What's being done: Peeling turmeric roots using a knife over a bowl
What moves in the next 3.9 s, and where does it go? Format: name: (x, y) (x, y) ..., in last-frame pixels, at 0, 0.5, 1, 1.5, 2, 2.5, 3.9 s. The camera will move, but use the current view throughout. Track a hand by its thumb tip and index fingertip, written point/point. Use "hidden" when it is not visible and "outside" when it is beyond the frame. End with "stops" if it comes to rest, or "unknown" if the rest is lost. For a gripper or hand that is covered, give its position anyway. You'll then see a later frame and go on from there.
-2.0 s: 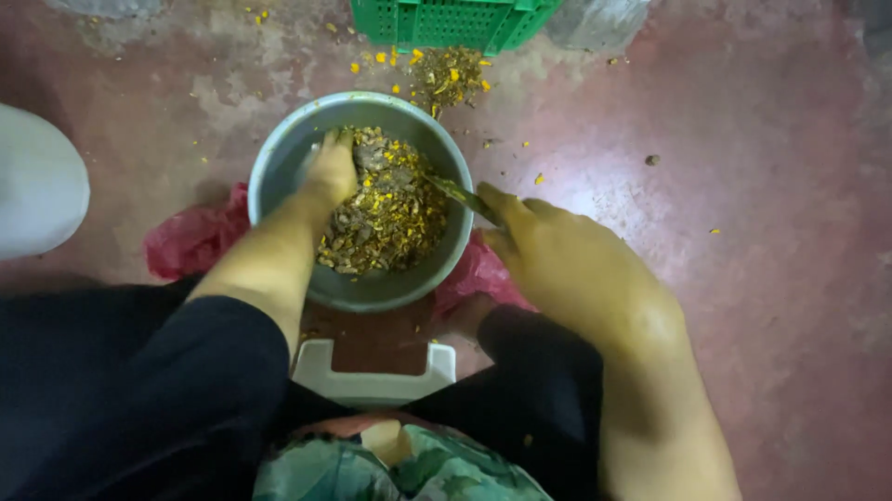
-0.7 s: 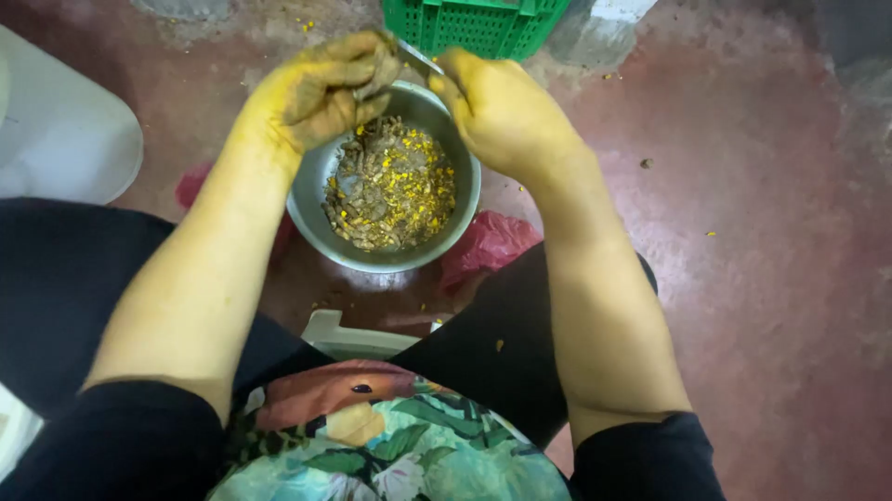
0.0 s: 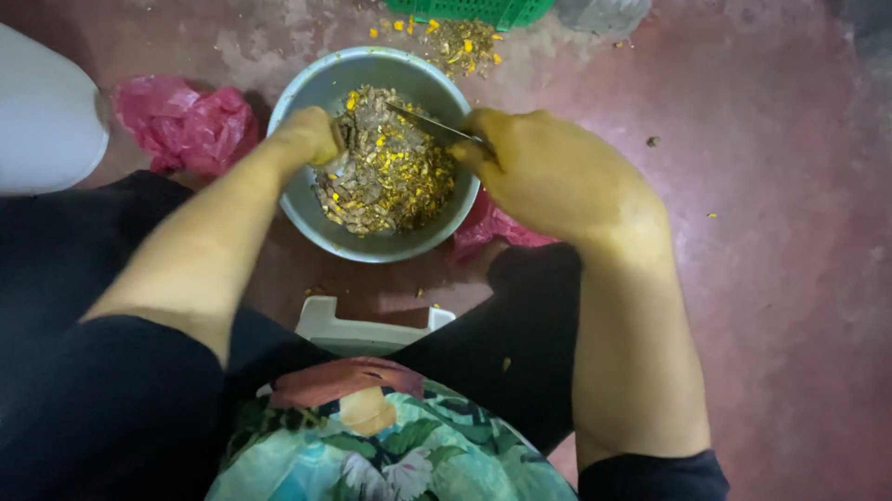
small paring knife: (440, 129) (433, 115) (432, 115) (450, 77) outside outside (460, 119)
brown turmeric root: hidden hidden hidden (360, 122) (421, 21) (398, 4) hidden
left hand: (336, 154)/(333, 147) (341, 204)/(338, 203) (336, 208)/(341, 207) (381, 127)/(383, 120) (401, 34)/outside (379, 27)/outside (366, 156)/(368, 157)
right hand: (464, 144)/(468, 138) (463, 137)/(469, 124) (455, 133)/(452, 111) (470, 97)/(480, 111) (394, 70)/(467, 20) (385, 71)/(445, 30) (453, 159)/(499, 147)

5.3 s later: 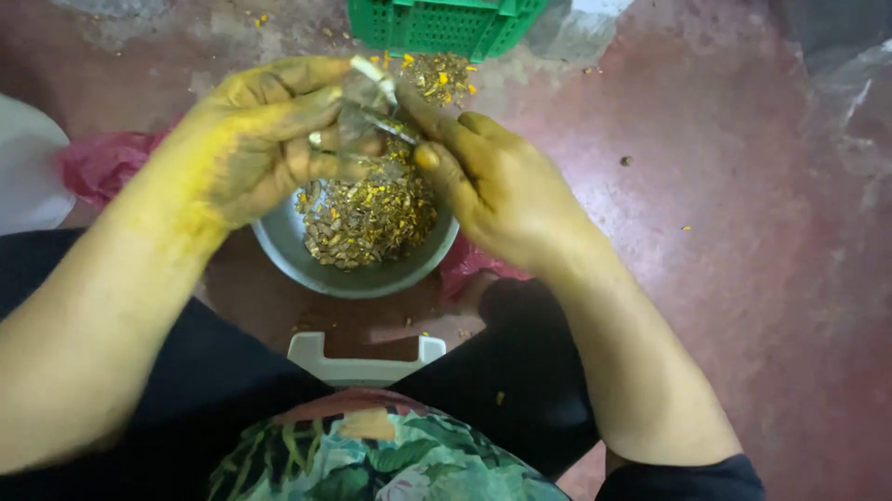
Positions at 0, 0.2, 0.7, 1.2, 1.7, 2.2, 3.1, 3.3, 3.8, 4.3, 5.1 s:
small paring knife: (392, 128) (370, 140) (353, 140) (354, 105) (363, 99) (359, 106) (378, 118) (372, 121) (376, 106) (394, 112) (371, 124)
tapered turmeric root: (362, 111) (359, 77) (366, 95) (368, 79) (377, 96) (379, 111) (373, 84) (380, 89) (381, 95) (379, 103) (341, 80)
left hand: (340, 107)/(361, 73) (335, 90)/(338, 49) (353, 110)/(359, 45) (348, 98)/(348, 33) (349, 107)/(371, 49) (352, 119)/(380, 69) (338, 102)/(366, 57) (349, 117)/(381, 66) (372, 132)/(396, 91) (376, 140)/(371, 74) (314, 63)/(312, 73)
right hand: (424, 156)/(409, 96) (394, 175)/(422, 62) (383, 180)/(395, 84) (386, 150)/(394, 70) (393, 151)/(410, 47) (387, 159)/(394, 62) (398, 159)/(421, 46) (393, 164)/(413, 57) (403, 156)/(403, 64) (415, 156)/(408, 58) (400, 170)/(400, 77)

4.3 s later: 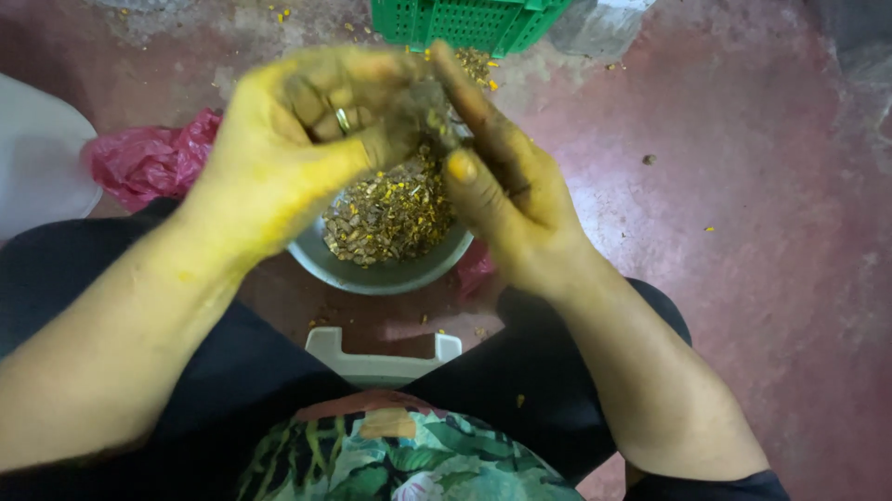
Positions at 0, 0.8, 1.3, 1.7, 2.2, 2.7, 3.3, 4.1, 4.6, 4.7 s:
small paring knife: (432, 116) (407, 127) (421, 121) (419, 122) (423, 112) (418, 121) (400, 142) (400, 149) (405, 147) (415, 128)
tapered turmeric root: (415, 106) (378, 82) (365, 78) (363, 80) (371, 84) (308, 54) (292, 48) (304, 57) (298, 53) (297, 52)
left hand: (411, 145)/(409, 76) (351, 64)/(349, 75) (338, 47)/(360, 60) (335, 41)/(390, 71) (348, 78)/(386, 74) (281, 10)/(358, 38) (257, 10)/(351, 37) (271, 8)/(364, 52) (266, 11)/(357, 42) (266, 11)/(355, 42)
right hand: (454, 162)/(447, 59) (437, 175)/(437, 79) (444, 169)/(447, 74) (442, 171)/(441, 79) (445, 165)/(443, 83) (445, 172)/(441, 95) (432, 188)/(434, 132) (428, 197)/(432, 136) (432, 193)/(440, 141) (440, 181)/(446, 121)

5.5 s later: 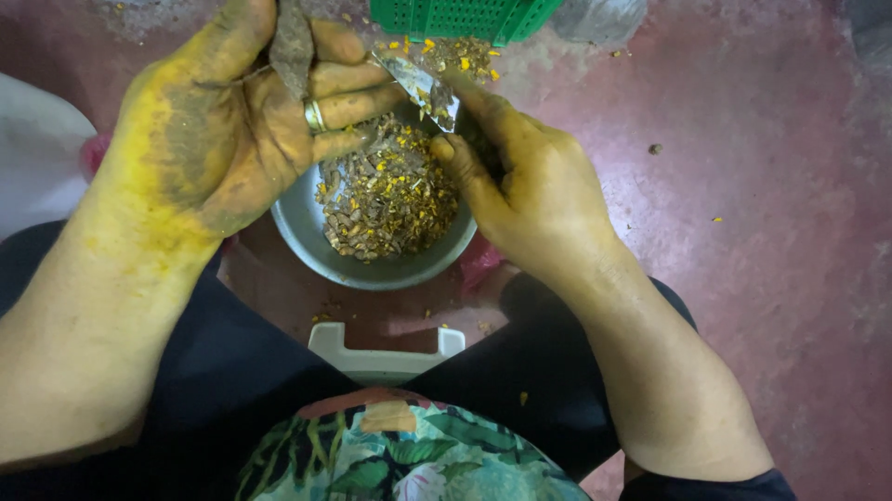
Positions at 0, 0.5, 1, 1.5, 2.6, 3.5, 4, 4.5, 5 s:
small paring knife: (425, 93) (423, 93) (424, 93) (424, 94) (413, 107) (422, 96) (421, 95) (422, 96) (400, 109)
tapered turmeric root: (291, 49) (308, 59) (310, 59) (311, 60) (282, 42) (290, 48) (307, 64) (308, 65) (343, 102)
left hand: outside/(358, 51) (278, 8)/(375, 54) (279, 10)/(375, 53) (284, 10)/(378, 56) outside/(351, 22) outside/(353, 39) (280, 6)/(374, 52) (284, 11)/(376, 51) (339, 53)/(346, 104)
right hand: (447, 147)/(450, 72) (443, 147)/(447, 75) (442, 147)/(445, 79) (441, 148)/(446, 78) (437, 162)/(440, 95) (441, 151)/(450, 81) (440, 150)/(446, 80) (441, 150)/(446, 83) (423, 167)/(432, 84)

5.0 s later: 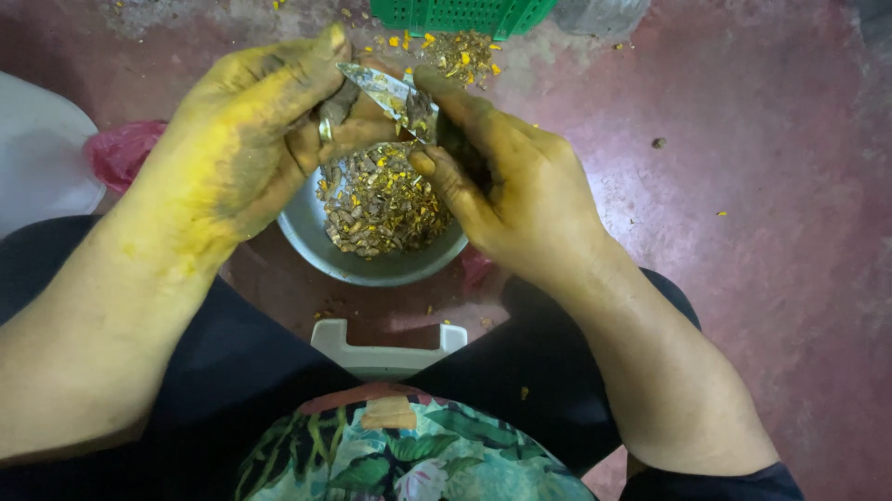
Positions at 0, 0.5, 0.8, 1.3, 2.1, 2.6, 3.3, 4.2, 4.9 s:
small paring knife: (399, 102) (389, 130) (425, 76) (385, 120) (361, 141) (354, 156) (375, 115) (385, 93) (391, 101)
tapered turmeric root: (340, 95) (285, 37) (326, 57) (389, 77) (375, 91) (376, 105) (373, 96) (392, 114) (402, 101)
left hand: (335, 44)/(343, 97) outside/(350, 14) (312, 28)/(359, 19) (362, 83)/(373, 62) (352, 61)/(363, 67) (358, 68)/(369, 75) (351, 87)/(361, 71) (376, 104)/(388, 109) (376, 99)/(416, 71)
right hand: (423, 160)/(431, 75) (420, 180)/(431, 124) (441, 138)/(445, 57) (410, 165)/(438, 38) (399, 187)/(425, 59) (395, 199)/(412, 79) (408, 164)/(405, 69) (419, 152)/(414, 62) (422, 158)/(438, 40)

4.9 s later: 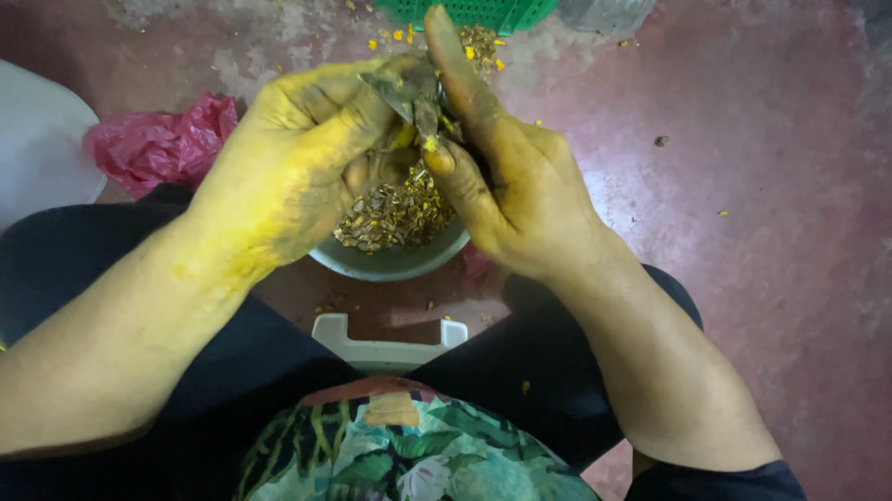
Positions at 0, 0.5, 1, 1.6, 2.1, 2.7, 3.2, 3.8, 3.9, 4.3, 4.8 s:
small paring knife: (404, 97) (409, 115) (408, 136) (416, 110) (417, 92) (371, 128) (379, 113) (396, 97) (396, 103) (408, 93) (418, 88)
tapered turmeric root: (414, 97) (413, 106) (418, 101) (416, 128) (401, 95) (385, 80) (395, 81) (402, 105) (404, 106) (404, 114) (407, 124)
left hand: (389, 95)/(429, 67) (391, 108)/(426, 97) (394, 111)/(420, 78) (396, 128)/(430, 123) (382, 82)/(415, 69) (364, 65)/(392, 41) (372, 80)/(404, 54) (382, 96)/(411, 69) (383, 98)/(414, 67) (381, 90)/(411, 122) (387, 107)/(431, 97)
right hand: (434, 156)/(453, 36) (431, 166)/(434, 46) (436, 176)/(445, 47) (451, 161)/(431, 67) (447, 141)/(432, 42) (414, 172)/(423, 66) (419, 163)/(437, 48) (429, 156)/(435, 50) (429, 155)/(431, 47) (442, 147)/(433, 40) (458, 147)/(424, 55)

